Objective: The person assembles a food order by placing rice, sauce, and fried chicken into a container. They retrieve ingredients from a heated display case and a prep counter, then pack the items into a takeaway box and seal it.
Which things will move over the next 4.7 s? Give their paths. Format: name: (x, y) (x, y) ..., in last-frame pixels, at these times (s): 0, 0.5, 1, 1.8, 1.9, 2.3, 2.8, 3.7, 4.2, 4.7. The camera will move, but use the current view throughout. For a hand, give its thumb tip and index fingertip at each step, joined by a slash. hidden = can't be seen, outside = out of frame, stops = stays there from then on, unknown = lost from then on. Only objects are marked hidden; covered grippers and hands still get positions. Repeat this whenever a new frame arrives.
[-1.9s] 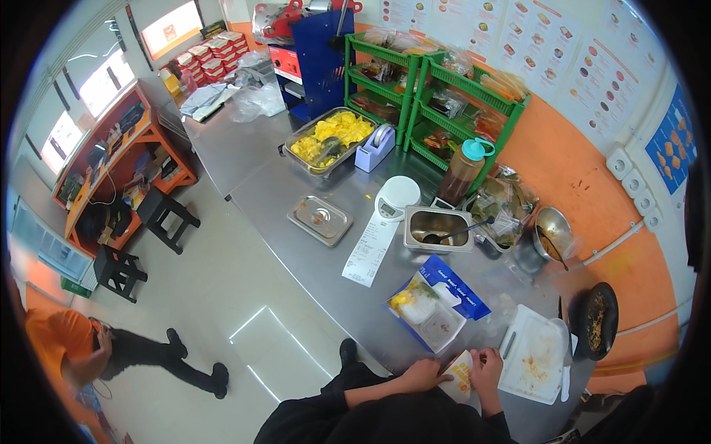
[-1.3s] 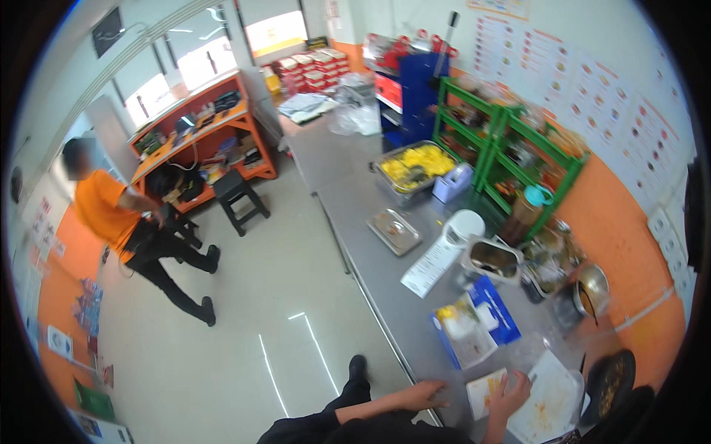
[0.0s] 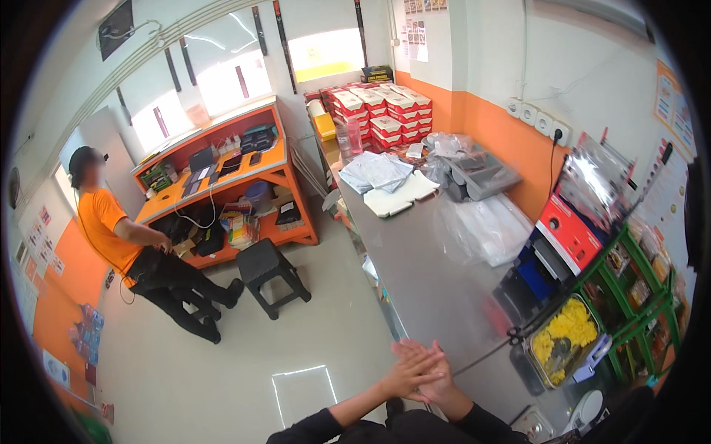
black pen: hidden hidden (262, 151) (262, 151) (264, 148) (290, 122) (302, 284) outside hidden hidden
left hand: (436, 393)/(446, 366) (313, 355)/(308, 361) (275, 265)/(271, 268) (273, 158)/(272, 157) (273, 157)/(272, 157) (305, 140)/(305, 137) (310, 292)/(317, 292) outside outside outside
right hand: (445, 341)/(415, 334) (364, 215)/(364, 227) (348, 195)/(347, 192) (334, 184)/(334, 183) (334, 189)/(335, 189) (320, 182)/(326, 181) (314, 305)/(319, 299) outside outside outside

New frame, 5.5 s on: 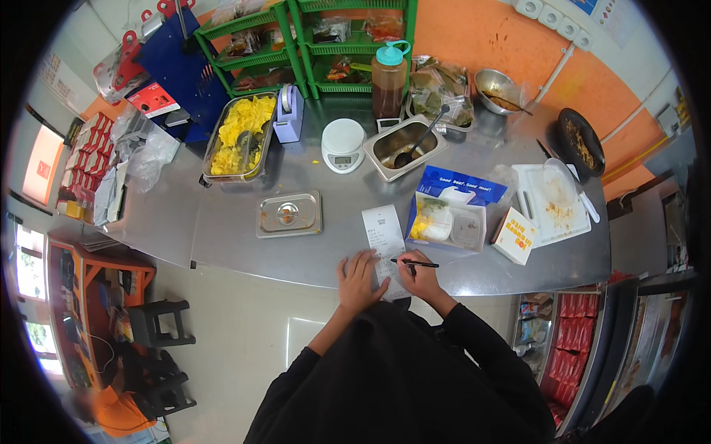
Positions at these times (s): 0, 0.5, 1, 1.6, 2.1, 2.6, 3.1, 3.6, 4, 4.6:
small white and orange food box: (515, 236) (515, 236) (515, 236) (515, 236) (515, 236) (515, 236) (515, 236) (519, 241) (527, 255) (266, 284)
black pen: (416, 263) (416, 262) (417, 262) (415, 266) (416, 270) (449, 251) (501, 219) (495, 185) stops
white paper receipt: (386, 246) (385, 246) (385, 247) (385, 247) (385, 247) (375, 240) (372, 233) stops
right hand: (400, 264)/(401, 259) (401, 264)/(403, 259) (402, 265)/(404, 260) (401, 268)/(402, 264) (401, 273)/(402, 270) (435, 255)/(435, 255) (497, 205)/(506, 194) (501, 251)/(523, 229) (515, 268)/(509, 251) (302, 143)/(305, 144)

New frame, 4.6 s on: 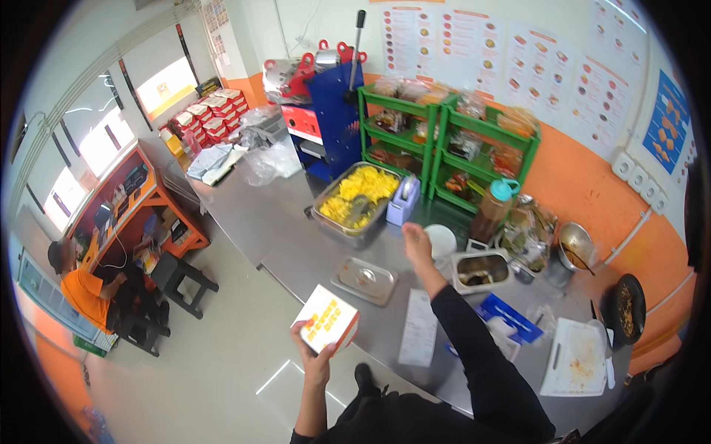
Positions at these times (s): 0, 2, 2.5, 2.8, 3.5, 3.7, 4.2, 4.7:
small white and orange food box: (325, 320) (250, 244) (267, 253) (277, 258) (290, 249) stops
blue takeaway box: (500, 331) (500, 331) (500, 331) (500, 331) (487, 342) (493, 343) (485, 368) (469, 376)
left hand: (334, 349)/(301, 326) (261, 266)/(240, 249) (262, 275)/(256, 252) (253, 270)/(261, 250) (296, 257)/(273, 257) (406, 317)/(395, 295) (460, 416)/(473, 411) (432, 403)/(434, 383)
right hand: (400, 232)/(401, 234) (280, 266)/(285, 265) (283, 277)/(286, 258) (290, 279)/(289, 267) (511, 336)/(528, 321) (520, 345)/(543, 328) (523, 388)/(553, 361) (503, 418)/(506, 390)

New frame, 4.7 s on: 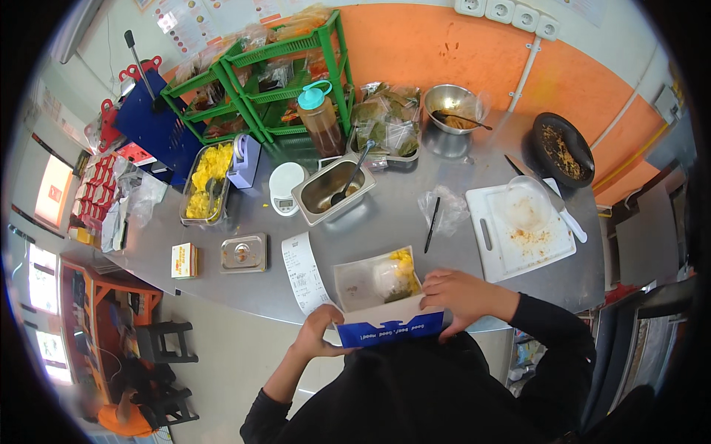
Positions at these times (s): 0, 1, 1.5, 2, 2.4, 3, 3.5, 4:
blue takeaway box: (383, 300) (389, 287) (408, 299) (407, 307) (407, 309) (402, 302) (382, 275) (349, 248)
left hand: (355, 345)/(341, 325) (359, 263)/(333, 254) (398, 285)/(393, 277) (396, 291)/(390, 282) (396, 293)/(389, 283) (397, 283)/(393, 270) (247, 264)/(229, 262) (348, 287)/(341, 254)
right hand: (441, 338)/(430, 303) (420, 271)/(422, 262) (403, 275)/(402, 273) (399, 277)/(401, 277) (400, 280)/(402, 276) (401, 271)/(401, 269) (393, 286)/(409, 272) (381, 270)/(381, 247)

